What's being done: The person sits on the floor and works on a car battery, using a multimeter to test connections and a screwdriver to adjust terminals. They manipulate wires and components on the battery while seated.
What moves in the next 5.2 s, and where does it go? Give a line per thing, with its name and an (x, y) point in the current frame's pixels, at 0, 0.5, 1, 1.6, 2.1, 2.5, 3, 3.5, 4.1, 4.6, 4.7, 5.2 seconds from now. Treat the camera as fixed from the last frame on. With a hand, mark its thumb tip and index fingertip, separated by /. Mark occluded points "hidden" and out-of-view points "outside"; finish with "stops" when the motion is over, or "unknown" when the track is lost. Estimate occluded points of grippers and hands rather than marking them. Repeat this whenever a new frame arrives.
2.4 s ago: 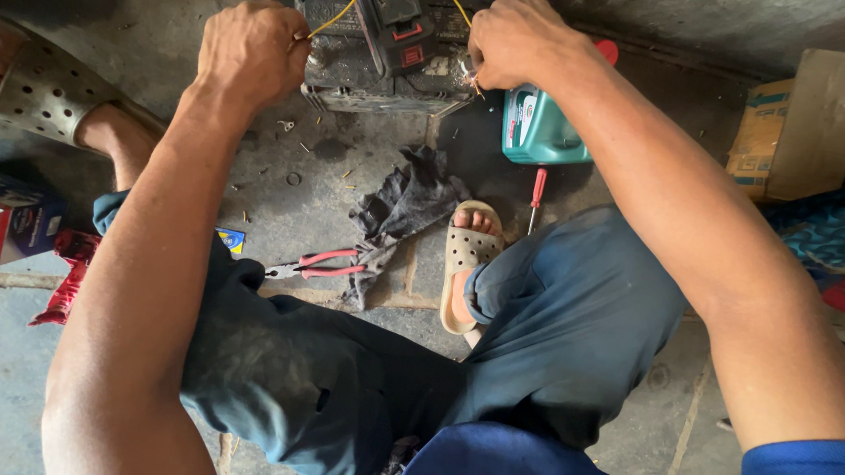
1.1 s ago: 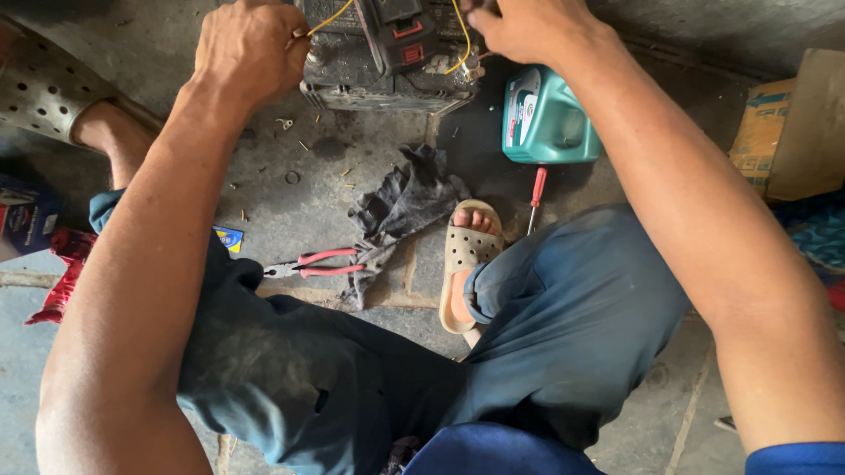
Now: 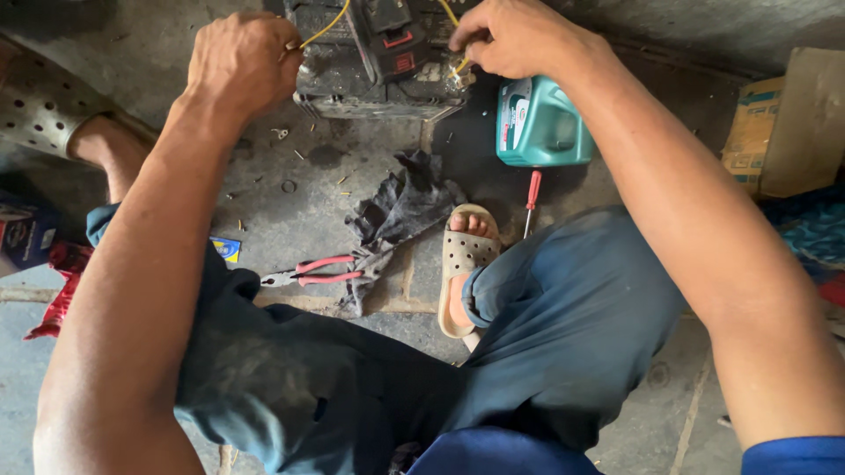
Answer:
yellow wire: (329, 26) (337, 16) (338, 20) (338, 22) (340, 19) stops
right hand: (474, 52)/(459, 46) (457, 56)/(472, 52) (477, 64)/(489, 51) (481, 63)/(490, 51) (486, 61)/(491, 51) (487, 60)/(490, 49) stops

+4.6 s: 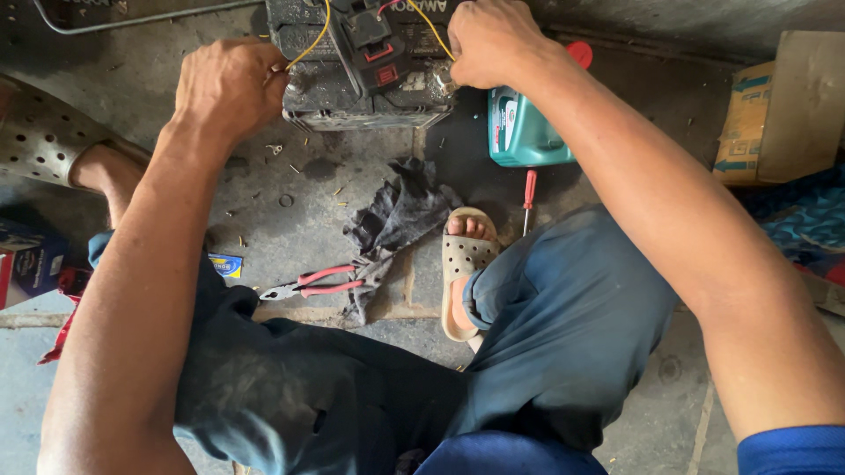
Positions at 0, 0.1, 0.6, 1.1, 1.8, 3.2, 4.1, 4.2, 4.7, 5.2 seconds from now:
right hand: (469, 65)/(464, 53) (469, 65)/(464, 55) (468, 67)/(461, 55) (470, 68)/(464, 57) (468, 69)/(463, 57) (461, 75)/(462, 60) (451, 80)/(458, 61) stops

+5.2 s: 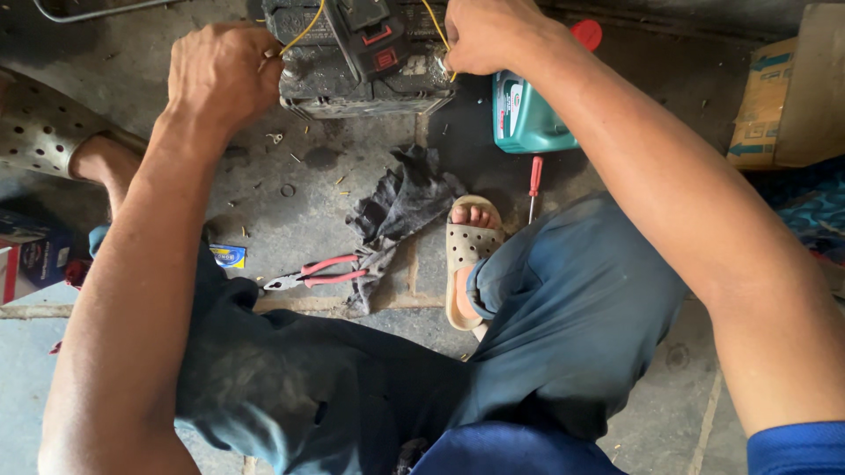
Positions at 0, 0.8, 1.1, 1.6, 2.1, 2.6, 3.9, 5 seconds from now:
yellow wire: (310, 25) (317, 26) (342, 32) (340, 10) (324, 4) outside (344, 71) (332, 65)
yellow wire: (437, 24) (440, 22) (438, 22) (432, 5) (426, 2) outside (373, 25) (395, 18)
black and red power tool motor and switch assembly: (366, 28) (366, 28) (366, 28) (366, 28) (366, 28) (346, 5) (330, 29) (347, 23)
left hand: (272, 62)/(277, 52) (283, 63)/(280, 55) (289, 62)/(291, 56) (334, 57)/(324, 51) (298, 52)/(297, 46) outside (339, 125)/(344, 121) outside
right hand: (453, 67)/(461, 48) (464, 58)/(463, 43) (459, 61)/(461, 43) (453, 58)/(457, 35) (458, 42)/(459, 28) outside (392, 52)/(403, 43) (434, 49)/(451, 41)

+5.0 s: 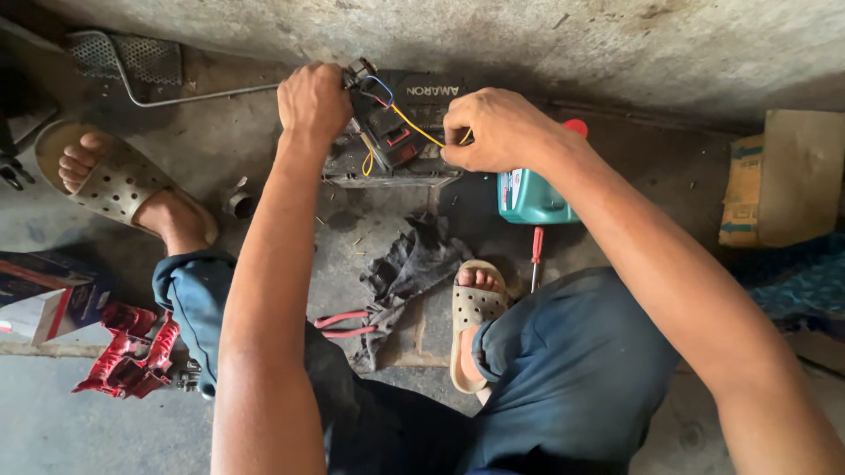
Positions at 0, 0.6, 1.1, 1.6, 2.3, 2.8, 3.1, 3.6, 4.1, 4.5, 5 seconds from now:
yellow wire: (368, 158) (368, 158) (368, 158) (368, 158) (372, 153) (335, 143) (310, 137) (323, 130) (333, 129) (332, 137) (332, 138)
yellow wire: (421, 131) (425, 131) (429, 113) (436, 106) (426, 124) (432, 124) (436, 117) (432, 106) (438, 113) stops
black and red power tool motor and switch assembly: (382, 125) (377, 129) (374, 132) (379, 146) stops
left hand: (338, 87)/(336, 84) (312, 83)/(311, 80) (323, 98)/(311, 87) (301, 156)/(303, 140) (365, 186)/(366, 174) (321, 162)/(319, 152) (299, 146)/(291, 139) (305, 147)/(294, 134) (318, 151)/(307, 138) (320, 158)/(309, 144) (316, 155)/(305, 147)
right hand: (450, 154)/(464, 147) (454, 158)/(468, 150) (450, 148)/(458, 140) (460, 138)/(467, 133) (454, 156)/(457, 147) (459, 143)/(472, 131) (470, 131)/(478, 121) (473, 138)/(474, 125) (476, 141)/(478, 127) (472, 141)/(473, 127) (468, 138)/(474, 124)

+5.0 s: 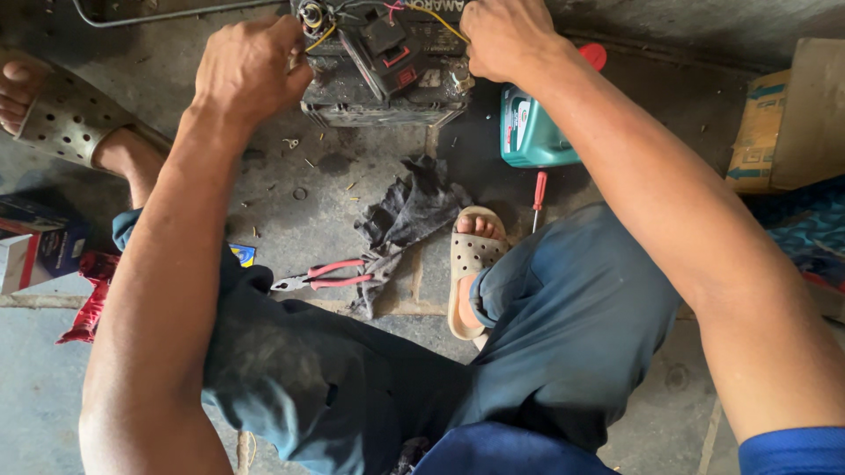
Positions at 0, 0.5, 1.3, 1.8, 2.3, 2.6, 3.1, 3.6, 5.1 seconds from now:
yellow wire: (319, 40) (317, 41) (314, 44) (317, 45) (317, 52) (344, 67) stops
yellow wire: (446, 24) (443, 25) (449, 25) (459, 30) (452, 36) (436, 31) (428, 24) (426, 32) (442, 52)
left hand: (302, 63)/(289, 51) (296, 64)/(286, 52) (283, 56)/(278, 48) (287, 62)/(282, 53) (297, 68)/(295, 57) (305, 65)/(297, 33) (435, 95)/(430, 69) (444, 104)/(432, 101) (423, 88)/(425, 108)
right hand: (476, 50)/(484, 33) (479, 48)/(480, 30) (483, 51)/(480, 35) (477, 50)/(475, 31) (460, 63)/(468, 51) (445, 71)/(458, 78) (447, 58)/(446, 74) (445, 71)/(457, 82) (440, 67)/(455, 78)

